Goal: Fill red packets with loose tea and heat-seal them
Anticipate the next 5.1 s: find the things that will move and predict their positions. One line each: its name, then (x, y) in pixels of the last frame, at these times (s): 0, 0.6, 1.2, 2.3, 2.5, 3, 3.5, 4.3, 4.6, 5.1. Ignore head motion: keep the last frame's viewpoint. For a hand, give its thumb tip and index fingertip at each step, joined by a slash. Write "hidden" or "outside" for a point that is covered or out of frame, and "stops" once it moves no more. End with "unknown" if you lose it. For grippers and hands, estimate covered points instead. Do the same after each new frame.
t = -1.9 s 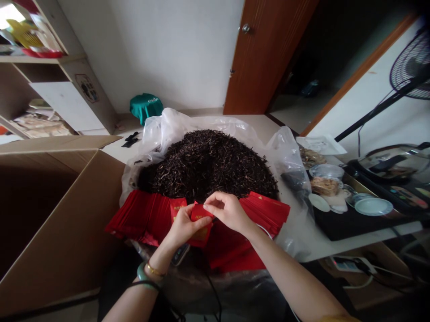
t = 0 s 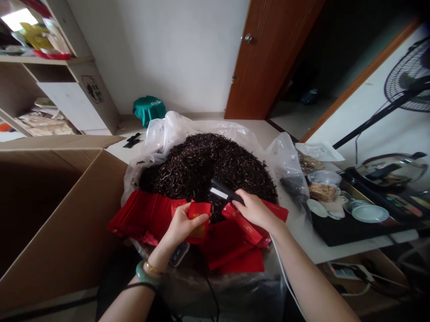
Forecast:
red packet with gold label: (198, 223) (199, 224) (201, 230) (201, 231) (201, 233) (201, 232) (200, 230) (197, 230) (200, 234) (205, 238)
black handheld heat sealer: (228, 196) (218, 199) (216, 210) (217, 208) (214, 211) (214, 209) (216, 207) (223, 206) (224, 207) (220, 203)
left hand: (210, 214)/(205, 211) (210, 216)/(206, 213) (214, 222)/(213, 216) (215, 220)/(212, 216) (215, 222)/(214, 216) (217, 223)/(214, 220) (214, 220)/(211, 216) (202, 203)/(201, 210) (202, 204)/(203, 216) (206, 205)/(212, 214)
right hand: (234, 202)/(232, 200) (219, 204)/(216, 199) (216, 217)/(214, 208) (219, 218)/(218, 208) (214, 220)/(214, 212) (214, 216)/(213, 209) (215, 218)/(214, 206) (226, 209)/(230, 209) (225, 199)/(225, 203) (212, 209)/(215, 217)

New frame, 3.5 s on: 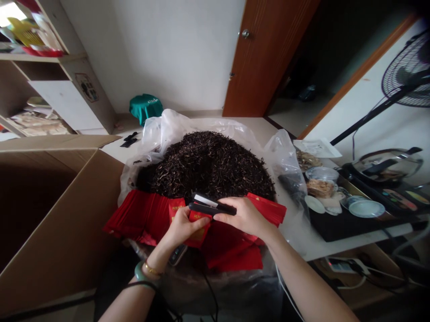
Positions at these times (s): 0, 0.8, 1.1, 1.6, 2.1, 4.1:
red packet with gold label: (198, 229) (194, 230) (198, 234) (203, 237) (201, 236) outside
left hand: (212, 218)/(209, 215) (199, 202)/(198, 209) (199, 203)/(201, 215) (203, 204)/(210, 213) (204, 205)/(207, 217) outside
right hand: (212, 216)/(212, 205) (224, 207)/(228, 208) (223, 197)/(223, 201) (210, 208)/(212, 215) (208, 212)/(210, 216) (210, 215)/(207, 213)

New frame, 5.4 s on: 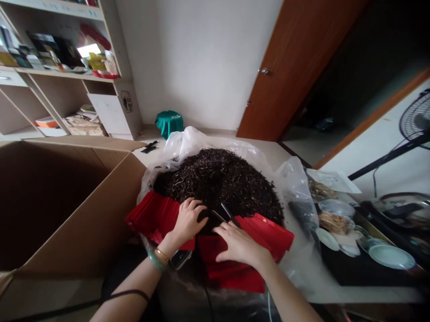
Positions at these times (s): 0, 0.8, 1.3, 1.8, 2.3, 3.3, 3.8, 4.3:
red packet with gold label: (215, 247) (217, 244) (217, 245) (217, 244) (216, 243) (213, 223) stops
left hand: (204, 217)/(206, 208) (217, 237)/(214, 237) (216, 236)/(216, 237) (213, 234)/(214, 237) (213, 234)/(211, 236) (208, 213)/(213, 199) (208, 212)/(214, 200) (206, 211)/(213, 203)
right hand: (218, 261)/(212, 232) (225, 234)/(222, 242) (226, 235)/(222, 243) (224, 234)/(222, 243) (219, 234)/(219, 240) (223, 221)/(219, 224) (219, 222)/(217, 225) (219, 221)/(217, 224)

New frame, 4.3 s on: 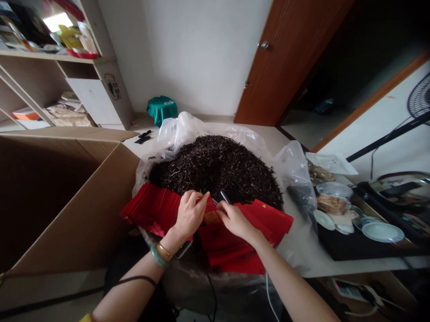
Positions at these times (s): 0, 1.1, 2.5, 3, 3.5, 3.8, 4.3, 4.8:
left hand: (205, 201)/(211, 193) (204, 201)/(200, 194) (213, 211)/(216, 214) (215, 218)/(223, 219) (215, 213)/(220, 217) (216, 224)/(222, 227) (211, 221)/(216, 221) (207, 217)/(213, 217)
right hand: (218, 210)/(216, 213) (221, 203)/(215, 206) (221, 212)/(207, 210) (213, 222)/(212, 206) (215, 220)/(215, 208) (217, 233)/(216, 206) (212, 221)/(215, 209) (210, 221)/(214, 212)

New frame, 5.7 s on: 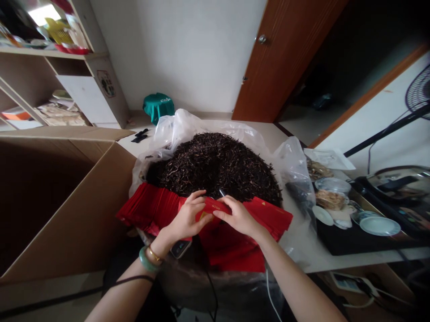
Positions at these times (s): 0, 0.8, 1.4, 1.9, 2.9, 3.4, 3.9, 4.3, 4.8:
red packet with gold label: (211, 209) (208, 212) (208, 210) (218, 236) (193, 255) (211, 213) (210, 216) stops
left hand: (211, 215)/(212, 215) (215, 216)/(210, 218) (213, 211)/(213, 213) (217, 227)/(214, 228) (215, 219)/(210, 231) (212, 226)/(213, 201) (213, 230)/(215, 203) (212, 231)/(217, 206) (215, 233)/(215, 211)
right hand: (212, 211)/(214, 205) (214, 207)/(220, 212) (215, 210)/(219, 215) (213, 229)/(212, 215) (199, 256)/(191, 242) (209, 221)/(202, 221) (207, 229)/(200, 220) (207, 229)/(206, 234) (210, 229)/(210, 233)

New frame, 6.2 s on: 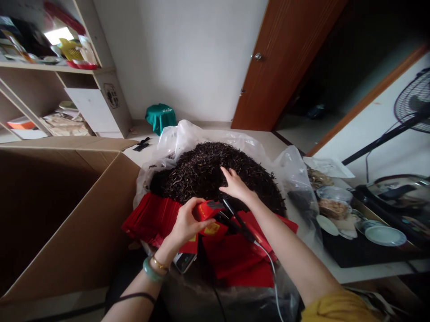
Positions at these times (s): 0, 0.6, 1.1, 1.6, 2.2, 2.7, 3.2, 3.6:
red packet with gold label: (208, 211) (205, 209) (206, 208) (200, 204) (198, 200) (198, 201) (192, 202) (191, 201)
pinch of dark loose tea leaves: hidden hidden hidden (212, 180) (218, 188) (206, 189) hidden hidden
left hand: (214, 219)/(206, 205) (211, 217)/(203, 203) (211, 217)/(203, 200) (208, 213)/(199, 196) (204, 207)/(195, 194) (204, 206)/(196, 193) (203, 203)/(190, 192) (204, 202)/(189, 194)
right hand: (220, 189)/(221, 168) (199, 204)/(199, 182) (198, 203)/(197, 185) (210, 187)/(207, 181) (222, 193)/(214, 190) (208, 197)/(194, 188) (212, 178)/(205, 167) (206, 207)/(200, 193)

